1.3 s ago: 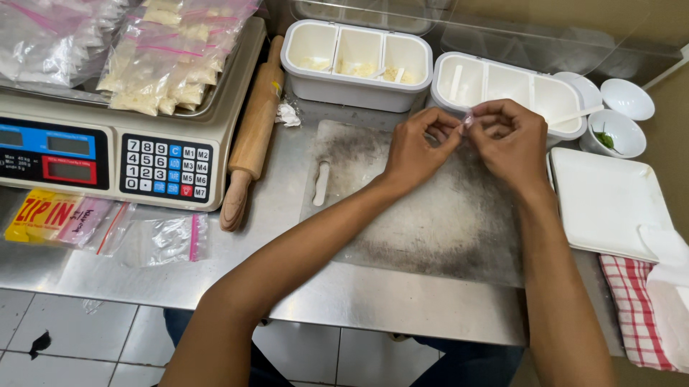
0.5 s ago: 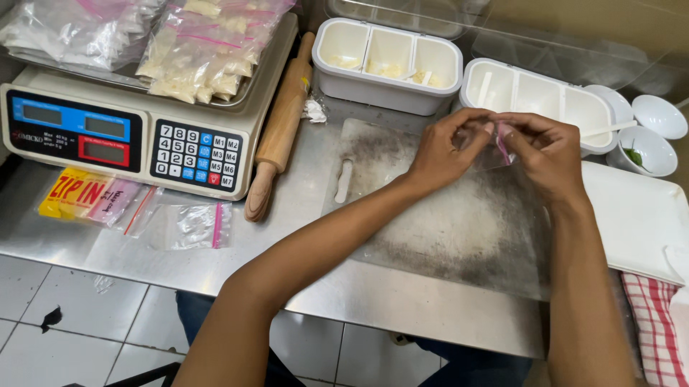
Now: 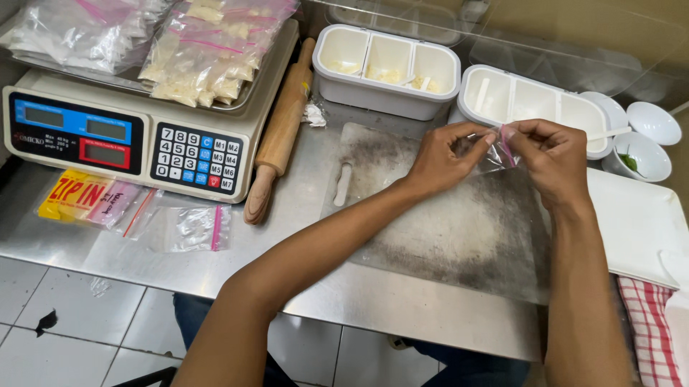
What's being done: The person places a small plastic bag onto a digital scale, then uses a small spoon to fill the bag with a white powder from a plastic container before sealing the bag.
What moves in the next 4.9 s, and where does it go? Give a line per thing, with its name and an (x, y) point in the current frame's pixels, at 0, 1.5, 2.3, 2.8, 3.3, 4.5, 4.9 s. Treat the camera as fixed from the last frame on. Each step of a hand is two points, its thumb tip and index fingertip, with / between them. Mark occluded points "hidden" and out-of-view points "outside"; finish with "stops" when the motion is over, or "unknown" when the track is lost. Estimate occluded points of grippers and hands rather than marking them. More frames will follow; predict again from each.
small clear zip bag with pink seal: (496, 152) (503, 168) (505, 155) (500, 144) (491, 157) (493, 154) (539, 165)
left hand: (494, 138)/(497, 136) (487, 143)/(495, 135) (487, 156)/(491, 146) (485, 142)/(489, 125) (504, 190)/(511, 130) (511, 175)/(518, 136) (545, 193)/(561, 141)
right hand: (504, 131)/(505, 129) (494, 180)/(487, 179) (502, 167)/(499, 159) (505, 158)/(507, 154) (500, 158)/(503, 170) (642, 111)/(630, 110) (614, 123)/(639, 114)

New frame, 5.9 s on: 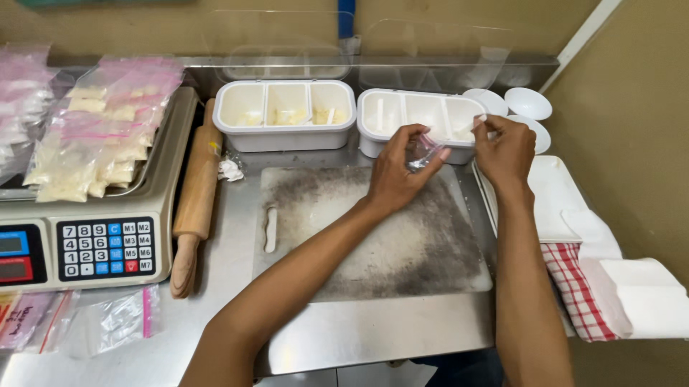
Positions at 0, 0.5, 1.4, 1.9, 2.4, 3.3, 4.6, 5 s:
small white plastic spoon: (473, 126) (488, 123) (467, 115) (442, 128) (480, 104) (480, 129) (462, 119) (461, 119)
right hand: (482, 125)/(477, 118) (505, 117)/(500, 119) (494, 105)/(486, 107) (453, 123)/(445, 118) (505, 96)/(498, 95) (490, 122)/(479, 127) (486, 105)/(479, 111) (484, 107)/(477, 110)

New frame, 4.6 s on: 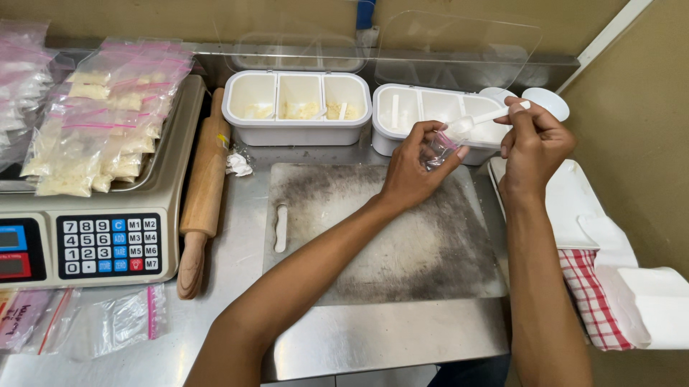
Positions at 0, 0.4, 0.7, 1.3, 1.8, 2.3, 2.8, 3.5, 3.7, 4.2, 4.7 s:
small white plastic spoon: (488, 116) (487, 116) (470, 124) (511, 106) (504, 120) (506, 130) (514, 117) (491, 118) (486, 117) (465, 130) (501, 111)
right hand: (515, 102)/(506, 108) (513, 104)/(505, 107) (489, 114)/(481, 108) (540, 97)/(522, 109) (523, 112)/(521, 105) (520, 126)/(510, 126) (533, 109)/(523, 114) (518, 103)/(509, 106) (507, 103)/(498, 107) (476, 120)/(472, 114) (532, 101)/(526, 95)

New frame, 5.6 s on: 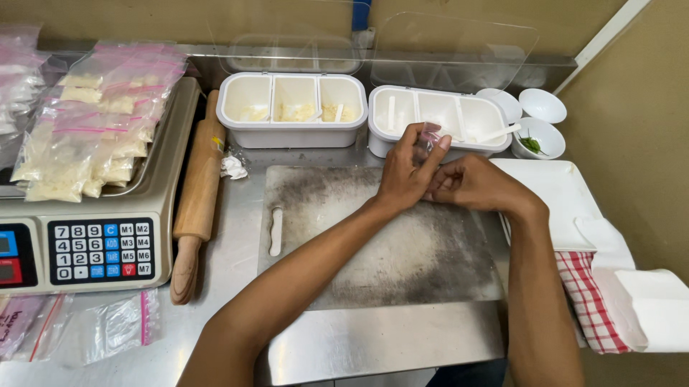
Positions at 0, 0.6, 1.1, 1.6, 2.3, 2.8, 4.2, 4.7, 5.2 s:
small white plastic spoon: (497, 134) (497, 134) (497, 134) (498, 134) (479, 129) (488, 133) (480, 128) (455, 138) (495, 127)
left hand: (451, 141)/(439, 130) (450, 142)/(439, 131) (449, 143)/(437, 131) (452, 147)/(442, 133) (455, 147)/(440, 133) (456, 150)/(441, 134) (461, 157)/(442, 132) (457, 155)/(441, 131) (451, 149)/(436, 132)
right hand: (431, 199)/(436, 199) (431, 201)/(442, 202) (473, 193)/(475, 195) (503, 139)/(525, 141) (490, 126)/(488, 117) (498, 124)/(493, 120) (503, 103)/(487, 110) (463, 122)/(453, 121) (512, 112)/(500, 106)

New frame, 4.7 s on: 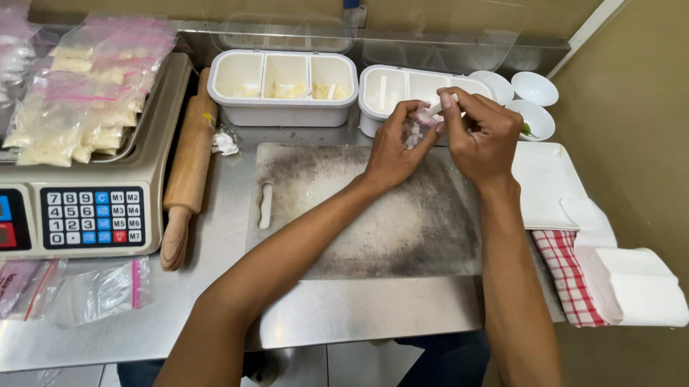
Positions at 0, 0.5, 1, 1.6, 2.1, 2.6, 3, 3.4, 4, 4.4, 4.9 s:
small clear zip bag with pink seal: (418, 128) (421, 132) (408, 134) (420, 145) (303, 173) (310, 165) (310, 150) (320, 156) (330, 149) (324, 152) (322, 215)
small white plastic spoon: (437, 108) (473, 94) (511, 87) (481, 115) (477, 120) (472, 125) stops
left hand: (443, 130)/(429, 106) (437, 122)/(423, 107) (390, 90)/(425, 97) (421, 106)/(451, 118) (293, 128)/(329, 111) (321, 164)/(329, 163) (317, 154)/(325, 151) (328, 166)/(325, 155) (309, 146)/(310, 130) (296, 140)/(306, 130) (296, 140)/(307, 131)
right hand: (448, 94)/(438, 92) (494, 81)/(483, 76) (541, 75)/(509, 99) (491, 107)/(487, 118) (371, 132)/(367, 116) (320, 180)/(319, 175) (332, 163)/(334, 157) (328, 159)/(330, 146) (347, 137)/(346, 132) (342, 143)/(344, 140) (335, 155)/(335, 150)

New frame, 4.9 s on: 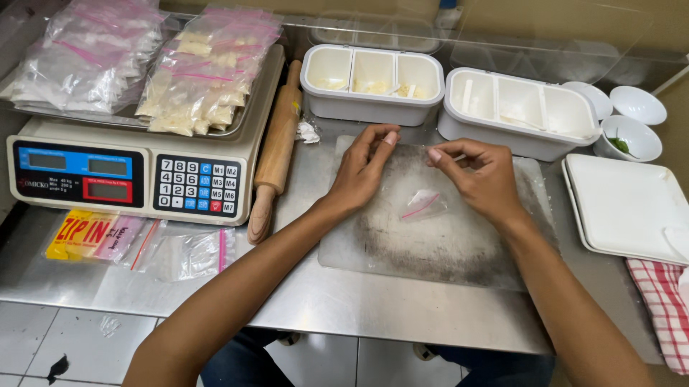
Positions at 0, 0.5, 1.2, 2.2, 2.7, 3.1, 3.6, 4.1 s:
small clear zip bag with pink seal: (421, 204) (421, 204) (427, 173) (418, 174) (447, 151) (463, 134) (453, 151) (421, 173)
left hand: (393, 134)/(399, 127) (392, 137)/(400, 130) (424, 183)/(436, 173) (419, 165)/(422, 166) (419, 174)/(423, 163) (407, 157)/(412, 142) (395, 144)/(399, 131) (401, 153)/(412, 133)
right hand: (428, 153)/(428, 148) (440, 250)/(433, 231) (459, 162)/(456, 156) (434, 158)/(426, 151) (465, 129)/(460, 124) (490, 122)/(483, 118) (454, 141)/(459, 133) (429, 165)/(426, 162)

